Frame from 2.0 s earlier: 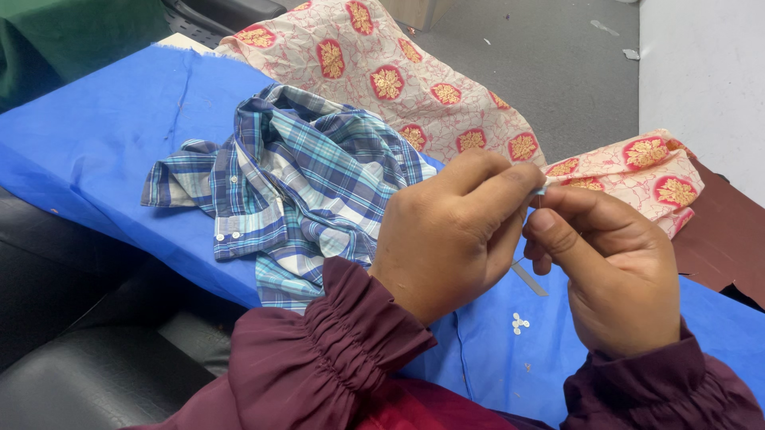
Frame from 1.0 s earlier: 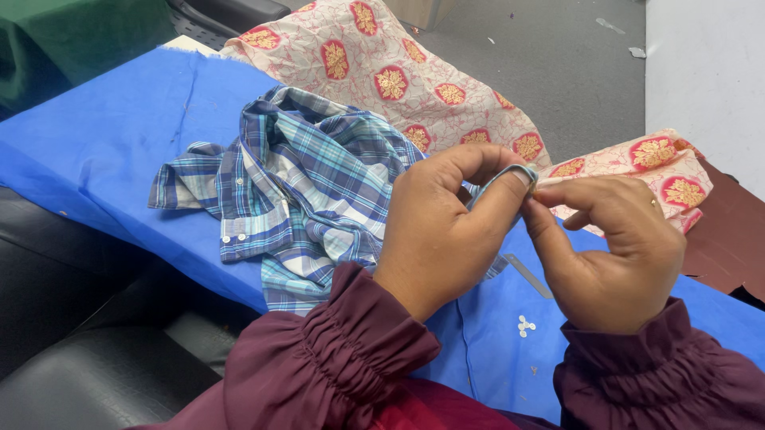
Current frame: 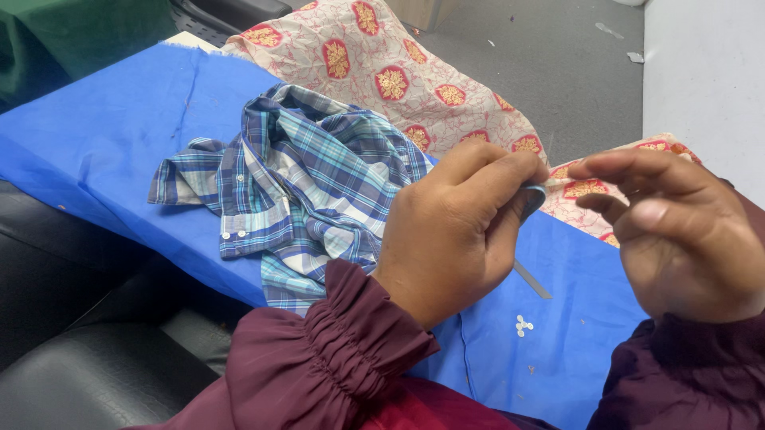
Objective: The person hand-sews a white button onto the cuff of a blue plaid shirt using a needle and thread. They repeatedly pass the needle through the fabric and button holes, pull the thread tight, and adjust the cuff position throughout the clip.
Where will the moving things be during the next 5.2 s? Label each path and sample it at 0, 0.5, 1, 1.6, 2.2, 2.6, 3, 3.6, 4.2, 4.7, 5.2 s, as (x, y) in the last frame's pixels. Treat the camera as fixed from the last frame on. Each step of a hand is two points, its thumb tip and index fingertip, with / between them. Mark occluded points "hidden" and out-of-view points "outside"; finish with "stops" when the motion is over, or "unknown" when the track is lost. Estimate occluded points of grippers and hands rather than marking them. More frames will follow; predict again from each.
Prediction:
sewing needle with yellow thread: (559, 180) (579, 169) (567, 181) (565, 183) (552, 191) (553, 194) (552, 196) (540, 218) (526, 230) (518, 241) (529, 235)
left hand: (527, 195)/(537, 178) (527, 215)/(550, 192) (520, 208)/(555, 176) (528, 205)/(546, 182) (532, 204)/(545, 173) (536, 210)/(549, 178) (543, 216)/(549, 189) (529, 226)/(532, 210) (514, 239)/(503, 237) (508, 230)/(504, 235) (520, 236)/(509, 244)
right hand: (618, 204)/(595, 169) (617, 146)/(603, 144) (587, 174)/(589, 168) (590, 175)/(583, 174) (573, 204)/(575, 182) (562, 207)/(566, 190) (571, 207)/(568, 193) (564, 224)/(549, 210) (533, 246)/(533, 223) (534, 258)/(529, 221) (533, 251)/(528, 231)

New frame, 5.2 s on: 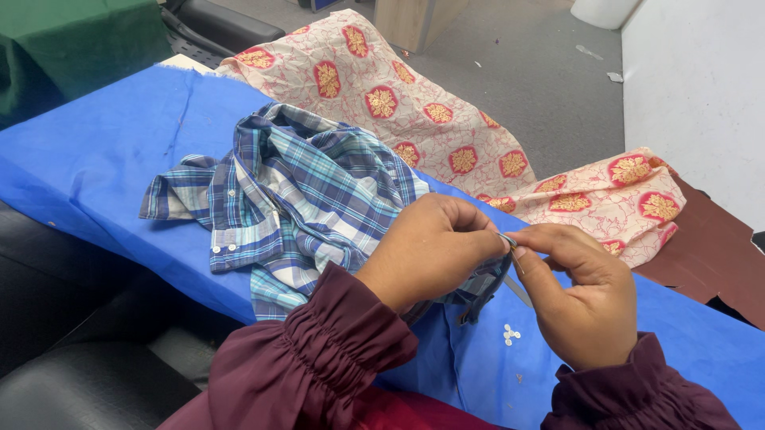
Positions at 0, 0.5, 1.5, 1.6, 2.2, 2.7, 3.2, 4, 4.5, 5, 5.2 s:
sewing needle with yellow thread: (512, 244) (514, 252) (521, 245) (522, 237) (519, 232) (569, 213) (647, 200) (712, 170) (687, 164) (585, 202) (534, 213)
left hand: (502, 245)/(492, 253) (501, 245)/(499, 254) (501, 254)/(500, 256) (506, 255)/(510, 260) (502, 231)/(505, 240) (512, 213)/(515, 222) (514, 202)/(514, 210) (526, 215)/(522, 223) (541, 224)/(533, 230) (513, 199)/(512, 214) (519, 203)/(518, 213)
right hand: (516, 258)/(510, 239) (518, 271)/(513, 252) (537, 246)/(521, 231) (535, 240)/(523, 221) (527, 248)/(527, 223) (587, 215)/(590, 208) (663, 198)/(662, 211) (672, 178)/(677, 197) (649, 179)/(666, 193) (602, 201)/(587, 193) (541, 229)/(547, 211)

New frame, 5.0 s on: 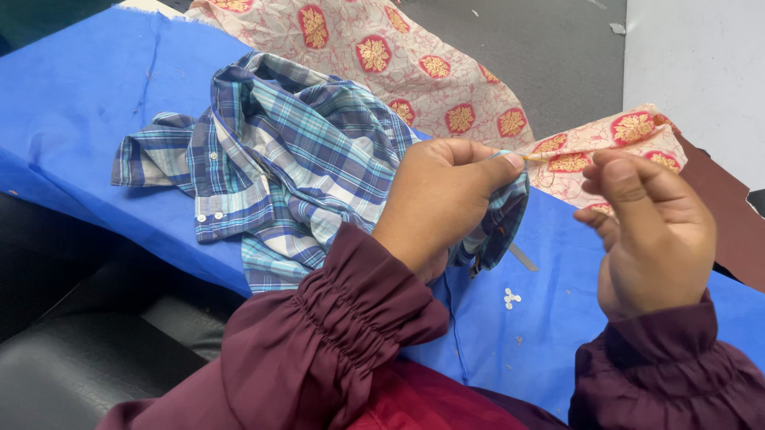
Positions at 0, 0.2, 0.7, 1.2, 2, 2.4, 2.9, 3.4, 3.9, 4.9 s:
sewing needle with yellow thread: (594, 165) (540, 177) (578, 199) (562, 202) (553, 215) (576, 214) (574, 217) (550, 186) (538, 183) hidden
left hand: (518, 162)/(515, 178) (525, 166)/(522, 177) (530, 183)/(519, 185) (540, 196)/(530, 194) (526, 205)/(524, 206) (538, 204)/(531, 204) (516, 203)/(519, 199) (526, 183)/(539, 169) (518, 184)/(529, 167) (484, 153)/(495, 152)
right hand: (615, 162)/(597, 155) (547, 194)/(553, 175) (618, 212)/(593, 220) (610, 198)/(572, 207) (585, 211)/(571, 243) (618, 210)/(609, 247) (607, 221)/(630, 256) (571, 184)/(541, 161) (548, 190)/(530, 179) (534, 194)/(511, 194)

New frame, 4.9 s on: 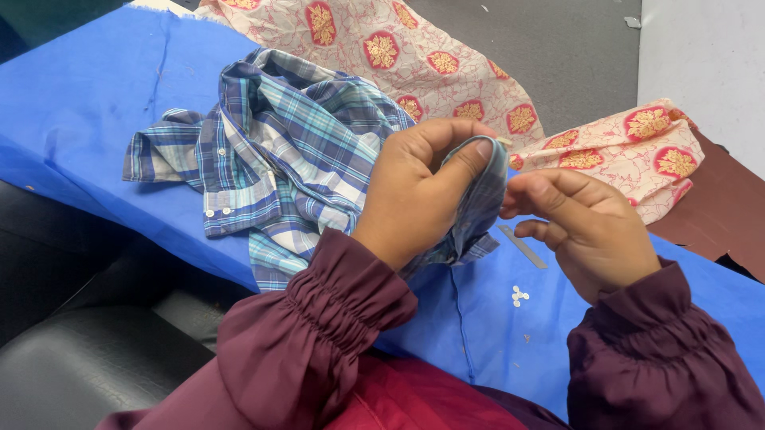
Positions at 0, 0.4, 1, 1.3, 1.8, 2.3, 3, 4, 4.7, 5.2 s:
sewing needle with yellow thread: hidden hidden hidden (503, 175) (525, 171) (513, 199) (509, 208) (543, 179) (567, 168) (554, 198)
white button: (503, 141) (473, 118) (486, 132) hidden hidden hidden hidden hidden hidden hidden
left hand: (489, 144)/(500, 144) (463, 125)/(481, 129) (476, 140)/(486, 129) (491, 163)/(494, 164) (494, 153)/(503, 172) (506, 159)/(515, 177) (501, 158)/(504, 182) (513, 164)/(513, 181) (518, 168)/(518, 183) (504, 168)/(507, 186)
right hand: (539, 187)/(516, 187) (491, 220)/(497, 204) (507, 228)/(515, 213) (587, 175)/(572, 172) (529, 186)/(536, 178) (516, 198)/(517, 193) (524, 226)/(509, 223) (571, 188)/(569, 178) (598, 160)/(584, 164) (610, 179)/(606, 167)

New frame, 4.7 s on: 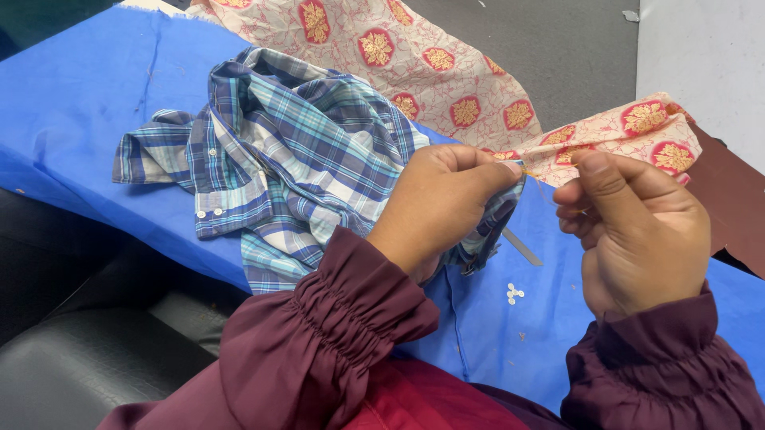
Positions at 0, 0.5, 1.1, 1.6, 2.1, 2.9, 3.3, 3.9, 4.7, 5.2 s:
sewing needle with yellow thread: (567, 167) (553, 198) (503, 253) (518, 185) (549, 184) (574, 168) (560, 178) (594, 164) (584, 180) (556, 178)
left hand: (516, 168)/(517, 183) (502, 168)/(505, 186) (504, 163)/(508, 181) (505, 160)/(510, 180) (512, 167)/(511, 184) (533, 183)/(530, 198) (527, 177)/(524, 194) (524, 173)/(522, 193) (524, 169)/(525, 185) (527, 171)/(528, 189)
right hand: (598, 160)/(584, 163) (610, 179)/(606, 166) (508, 240)/(497, 237) (518, 203)/(518, 185) (579, 184)/(568, 187) (610, 165)/(600, 172) (594, 155)/(564, 173) (596, 168)/(590, 170) (573, 188)/(589, 181) (558, 183)/(580, 178)

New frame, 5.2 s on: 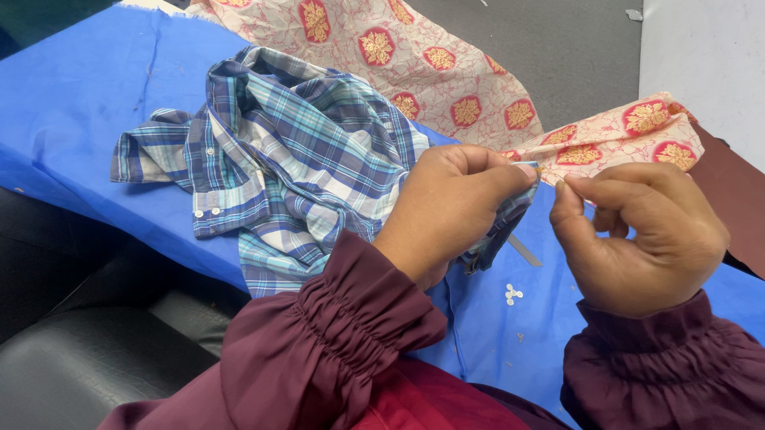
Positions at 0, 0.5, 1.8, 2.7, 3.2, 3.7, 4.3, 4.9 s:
sewing needle with yellow thread: (557, 178) (574, 166) (542, 181) (545, 180) (525, 190) (530, 186) (544, 210) (586, 151)
left hand: (528, 171)/(530, 190) (533, 180)/(532, 199) (532, 178)/(529, 198) (534, 179)/(534, 196) (515, 164)/(518, 183) (520, 171)/(522, 189) (523, 197)/(509, 191) (526, 171)/(524, 184)
right hand: (559, 183)/(581, 178) (573, 174)/(587, 171) (555, 188)/(549, 173) (549, 175)/(556, 174) (563, 202)/(563, 204) (536, 196)/(536, 183) (574, 221)/(572, 242) (615, 149)/(605, 142)

